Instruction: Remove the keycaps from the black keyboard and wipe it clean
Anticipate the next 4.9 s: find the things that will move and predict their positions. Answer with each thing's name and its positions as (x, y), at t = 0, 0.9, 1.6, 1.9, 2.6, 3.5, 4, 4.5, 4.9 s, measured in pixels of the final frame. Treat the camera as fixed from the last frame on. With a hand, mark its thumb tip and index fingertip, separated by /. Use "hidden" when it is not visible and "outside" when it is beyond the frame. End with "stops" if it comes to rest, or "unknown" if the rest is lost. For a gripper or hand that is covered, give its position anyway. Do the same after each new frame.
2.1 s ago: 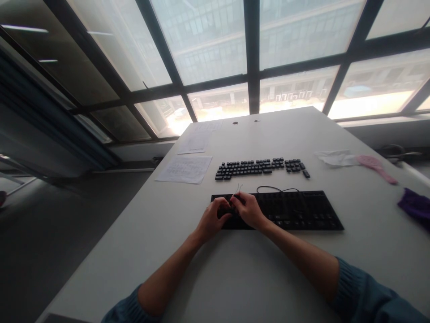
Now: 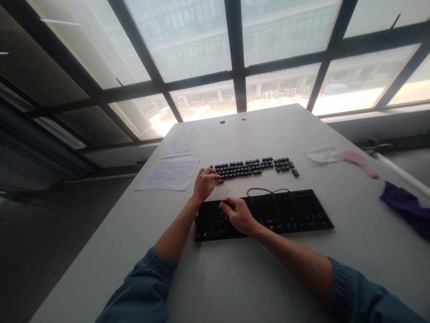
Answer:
wire keycap puller: (225, 201) (225, 202) (233, 196) (227, 205) (226, 211) (233, 203) (234, 202) (233, 201) (236, 198)
black keycap: hidden hidden hidden hidden hidden hidden (220, 191) (222, 180) (218, 179)
left hand: (221, 180)/(221, 178) (222, 182)/(223, 182) (215, 198)/(218, 198) (220, 215)/(223, 215) (230, 230)/(229, 226) (227, 225)/(229, 222) (220, 194)/(221, 190) (227, 182)/(228, 179) (225, 180)/(224, 176)
right hand: (220, 205)/(222, 211) (221, 205)/(221, 211) (228, 198)/(228, 204) (224, 210)/(227, 217) (224, 218)/(226, 225) (229, 206)/(229, 212) (229, 206)/(230, 211) (229, 205)/(230, 211) (232, 201)/(231, 207)

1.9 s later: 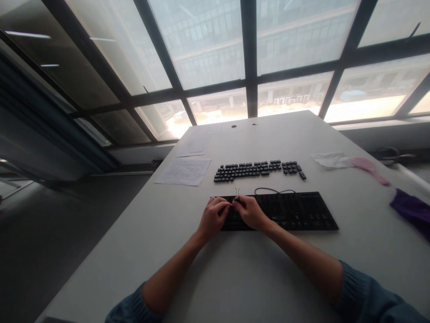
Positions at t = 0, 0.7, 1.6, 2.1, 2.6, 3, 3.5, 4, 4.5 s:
wire keycap puller: (236, 198) (235, 204) (241, 197) (242, 197) (242, 196) (244, 193) (240, 199) (240, 203) (244, 200)
black keycap: hidden hidden hidden (230, 186) (232, 178) (228, 176) stops
left hand: (228, 207)/(231, 208) (237, 222)/(236, 218) (235, 217)/(237, 214) (230, 189)/(230, 185) (236, 180)/(237, 178) (234, 178)/(234, 174) (235, 204)/(239, 204) (238, 221)/(241, 218) (240, 217)/(242, 214)
right hand: (233, 202)/(235, 209) (232, 209)/(234, 216) (237, 199)/(237, 205) (237, 199)/(238, 205) (237, 199)/(238, 205) (240, 195)/(240, 201) (239, 205)/(240, 211) (238, 210)/(238, 216) (241, 204)/(239, 208)

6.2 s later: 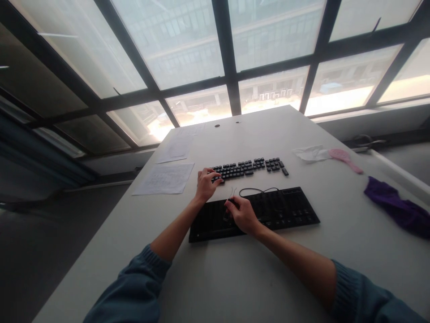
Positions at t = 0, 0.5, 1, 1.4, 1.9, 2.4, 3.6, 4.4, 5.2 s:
wire keycap puller: (230, 199) (232, 204) (226, 214) (231, 208) (232, 206) (237, 200) (237, 198) (235, 203) (230, 214)
black keycap: hidden hidden hidden hidden hidden (232, 214) (223, 181) stops
left hand: (221, 179)/(221, 176) (223, 212)/(231, 212) (223, 219)/(229, 221) (233, 225)/(232, 222) (231, 220)/(232, 218) (230, 219)/(235, 214) (228, 182)/(229, 181) (226, 211)/(232, 211) (232, 226)/(234, 224)
right hand: (226, 203)/(227, 208) (229, 207)/(230, 213) (225, 221)/(226, 227) (228, 214)/(228, 218) (229, 210)/(229, 214) (232, 201)/(233, 208) (232, 201)/(233, 207) (233, 206)/(235, 213) (231, 220)/(234, 226)

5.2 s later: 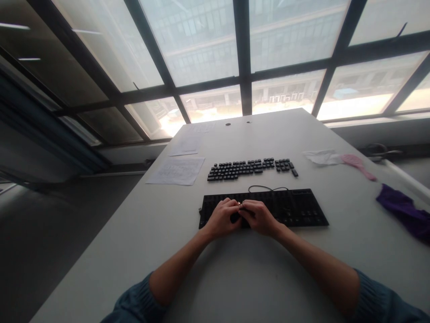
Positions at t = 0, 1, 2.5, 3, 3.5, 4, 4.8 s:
wire keycap puller: (240, 206) (246, 198) (249, 193) (253, 192) (267, 185) (254, 194) (243, 210)
left hand: (240, 219)/(243, 217) (242, 214)/(243, 207) (240, 175)/(241, 173) (239, 174)/(239, 170) (251, 214)/(252, 212) (251, 222)/(245, 213) (248, 217)/(245, 216)
right hand: (241, 212)/(243, 218) (244, 202)/(242, 206) (246, 197)/(246, 202) (249, 193)/(247, 199) (263, 185)/(261, 190) (250, 195)/(251, 202) (245, 215)/(244, 220)

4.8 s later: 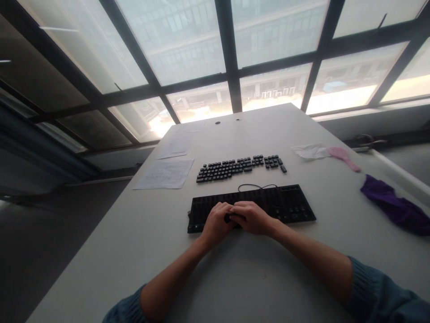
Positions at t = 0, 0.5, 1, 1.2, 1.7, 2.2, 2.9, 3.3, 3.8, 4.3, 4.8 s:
wire keycap puller: (230, 212) (241, 198) (242, 195) (243, 194) (242, 194) (241, 191) (247, 192) (241, 200) (242, 200) (252, 190) (243, 198)
black keycap: hidden hidden hidden (238, 208) (231, 174) (234, 173) (237, 173) (237, 173) (237, 173) hidden hidden
left hand: (237, 217)/(234, 218) (239, 215)/(239, 212) (237, 216)/(237, 210) (237, 216)/(239, 213) (233, 175)/(234, 172) (235, 175)/(235, 175) (235, 196)/(240, 195) (237, 205)/(240, 207) (243, 217)/(242, 214) (246, 215)/(243, 212) (233, 212)/(240, 212)
right hand: (232, 217)/(232, 222) (237, 203)/(235, 208) (238, 197)/(240, 205) (238, 196)/(240, 204) (239, 196)/(241, 204) (238, 196)/(239, 202) (244, 194)/(245, 201) (239, 203)/(241, 209) (239, 204)/(241, 211) (247, 192)/(246, 198) (241, 201)/(242, 208)

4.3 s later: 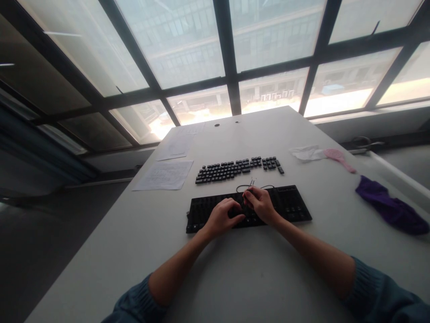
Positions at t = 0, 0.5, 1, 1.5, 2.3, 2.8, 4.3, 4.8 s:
wire keycap puller: (249, 190) (241, 199) (233, 212) (242, 201) (249, 190) (247, 191) (243, 201) (248, 199)
black keycap: hidden hidden hidden hidden (237, 201) (233, 174) stops
left hand: (243, 215)/(241, 212) (231, 212)/(238, 212) (238, 221)/(239, 218) (242, 214)/(241, 212) (237, 202)/(236, 197) (237, 176)/(236, 174) (237, 208)/(244, 208) (248, 214)/(249, 211)
right hand: (244, 192)/(244, 198) (238, 201)/(240, 208) (236, 217)/(233, 221) (239, 203)/(238, 208) (244, 190)/(243, 196) (244, 191)/(243, 197) (241, 207)/(243, 214) (246, 202)/(245, 207)

